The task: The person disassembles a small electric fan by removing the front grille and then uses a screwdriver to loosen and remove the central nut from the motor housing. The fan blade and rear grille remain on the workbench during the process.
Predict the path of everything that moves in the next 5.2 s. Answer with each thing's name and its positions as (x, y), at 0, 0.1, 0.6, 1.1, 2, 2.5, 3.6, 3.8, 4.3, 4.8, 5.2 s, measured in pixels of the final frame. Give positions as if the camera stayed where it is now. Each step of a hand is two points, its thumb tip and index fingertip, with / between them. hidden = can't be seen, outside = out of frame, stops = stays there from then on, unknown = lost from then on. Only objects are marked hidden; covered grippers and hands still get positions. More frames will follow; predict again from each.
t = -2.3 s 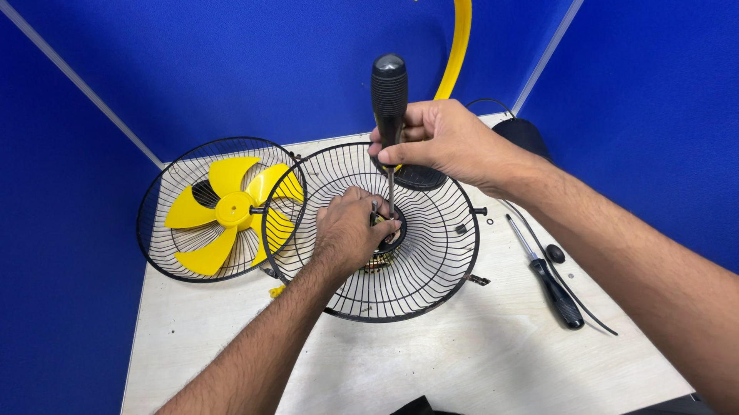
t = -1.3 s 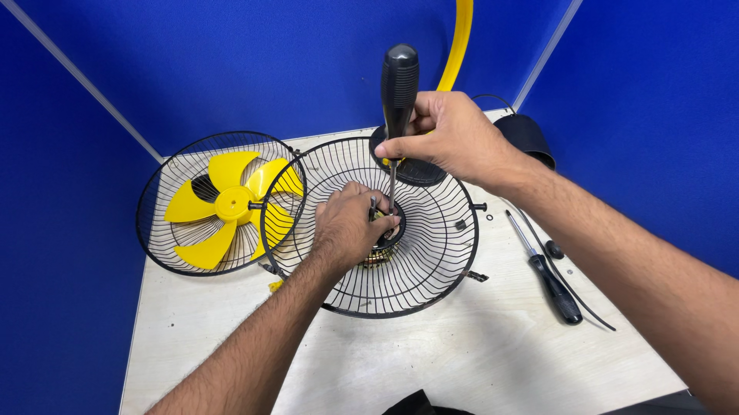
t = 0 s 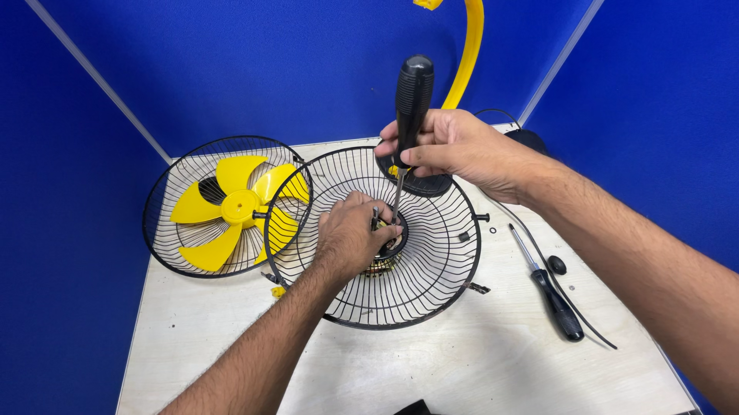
large black ribbed-handle screwdriver: (408, 127) (405, 127) (390, 135) (387, 136) (388, 134) (387, 131) (397, 124) (407, 124) (387, 129) (385, 132) (381, 132)
right hand: (407, 159)/(391, 135) (403, 160)/(388, 140) (389, 166)/(379, 150) (389, 171)/(392, 154) (384, 173)/(389, 159) (388, 165)/(382, 151) (372, 156)/(402, 137) (378, 152)/(382, 140) (382, 166)/(386, 153) (384, 162)/(371, 149) (372, 167)/(384, 158)

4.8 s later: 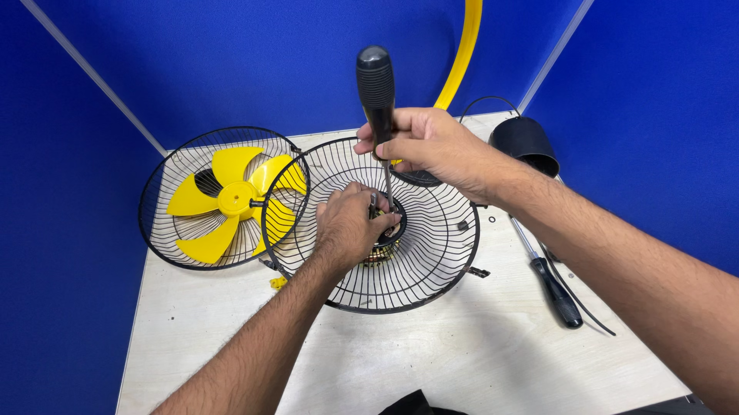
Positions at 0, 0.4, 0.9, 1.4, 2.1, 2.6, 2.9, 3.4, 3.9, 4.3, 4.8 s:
large black ribbed-handle screwdriver: (380, 119) (376, 119) (378, 110) (393, 113) (392, 113) (383, 119) (382, 118) (380, 117) (401, 112) (390, 114) (396, 114)
left hand: (398, 217)/(383, 216) (400, 219)/(382, 213) (400, 219)/(384, 216) (400, 218)/(382, 215) (397, 216)/(382, 215) (397, 219)/(381, 216) (397, 219)/(383, 218) (398, 218)/(382, 216) (398, 219)/(383, 217) (397, 220)/(385, 216) (380, 215)/(371, 206)
right hand: (380, 149)/(366, 136) (368, 155)/(379, 146) (380, 142)/(374, 130) (374, 148)/(379, 132) (384, 154)/(398, 139) (381, 148)/(364, 140) (377, 156)/(380, 144) (380, 149)/(366, 137) (374, 144)/(381, 136) (380, 152)/(389, 138) (381, 152)/(367, 134)

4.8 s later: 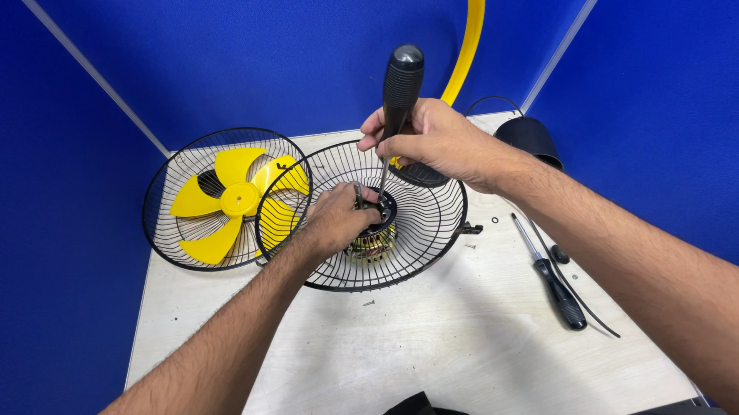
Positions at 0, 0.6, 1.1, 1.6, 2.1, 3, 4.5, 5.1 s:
large black ribbed-handle screwdriver: (395, 114) (375, 120) (383, 120) (385, 119) (374, 122) (378, 119) (370, 121) (369, 116)
left hand: (380, 215)/(371, 206) (392, 226)/(383, 212) (398, 210)/(383, 212) (397, 209)/(386, 209) (396, 211)/(384, 212) (398, 216)/(385, 209) (396, 212)/(395, 210) (394, 211)/(388, 210)
right hand: (380, 152)/(367, 133) (379, 154)/(363, 141) (372, 158)/(368, 150) (373, 152)/(380, 139) (374, 151)/(365, 140) (369, 152)/(370, 141) (370, 153)/(368, 141) (372, 145)/(365, 137)

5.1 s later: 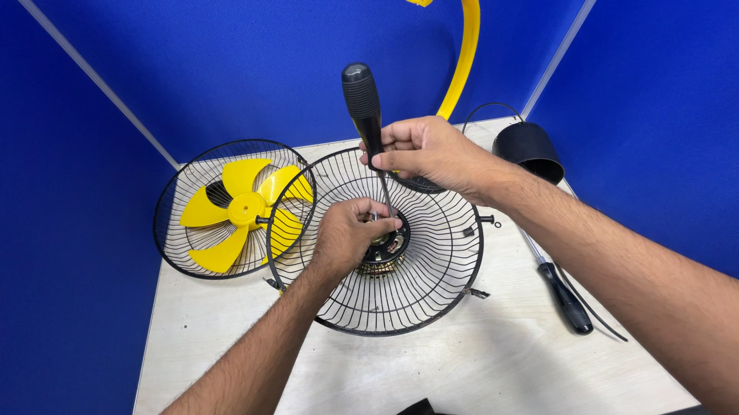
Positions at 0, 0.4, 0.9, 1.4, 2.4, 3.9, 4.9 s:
large black ribbed-handle screwdriver: (369, 131) (378, 133) (383, 138) (368, 147) (369, 146) (376, 142) (367, 150)
left hand: (397, 223)/(391, 222) (397, 224)/(397, 221) (395, 234)/(396, 224) (399, 233)/(397, 217) (389, 236)/(391, 225) stops
right hand: (373, 161)/(366, 151) (371, 166)/(364, 152) (369, 174)/(374, 160) (364, 185)/(381, 168) (369, 183)/(353, 168) (372, 174)/(355, 164) (376, 183)/(352, 164)

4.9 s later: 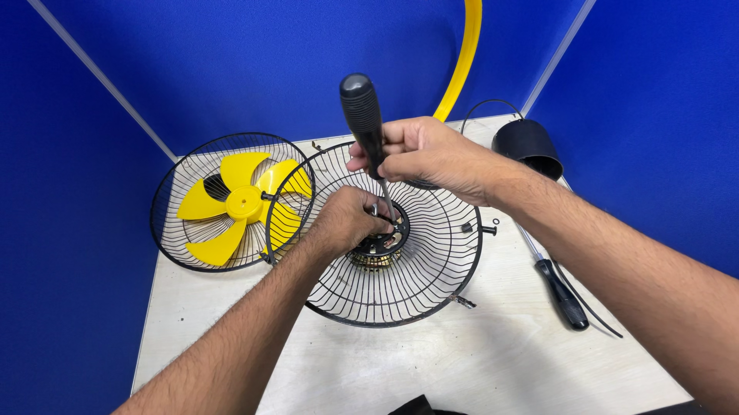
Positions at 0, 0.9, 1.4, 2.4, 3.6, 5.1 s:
large black ribbed-handle screwdriver: (371, 139) (386, 134) (376, 137) (375, 147) (377, 141) (381, 144)
right hand: (380, 173)/(355, 153) (382, 164)/(361, 146) (376, 174)/(361, 154) (376, 181)/(374, 167) (370, 176)/(354, 158) (377, 180)/(367, 162)

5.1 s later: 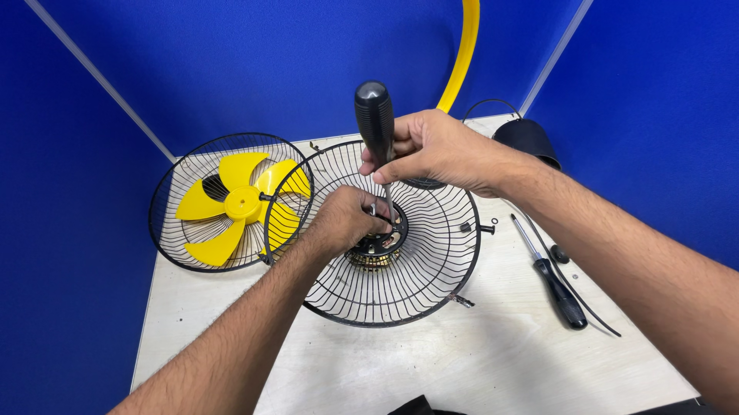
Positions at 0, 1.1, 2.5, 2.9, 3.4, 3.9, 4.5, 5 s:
large black ribbed-handle screwdriver: (380, 144) (385, 140) (392, 141) (391, 139) (382, 138) (398, 137) stops
left hand: (389, 230)/(388, 223) (389, 230)/(389, 223) (390, 229)/(390, 224) (399, 222)/(391, 219) (396, 219)/(395, 216) (393, 211)/(395, 208) (388, 224)/(392, 218) (392, 224)/(391, 220)
right hand: (377, 180)/(366, 162) (377, 175)/(371, 158) (382, 175)/(372, 159) (373, 168)/(402, 155) (381, 167)/(391, 159) (389, 168)/(375, 151) (388, 168)/(378, 162) (388, 168)/(385, 150)

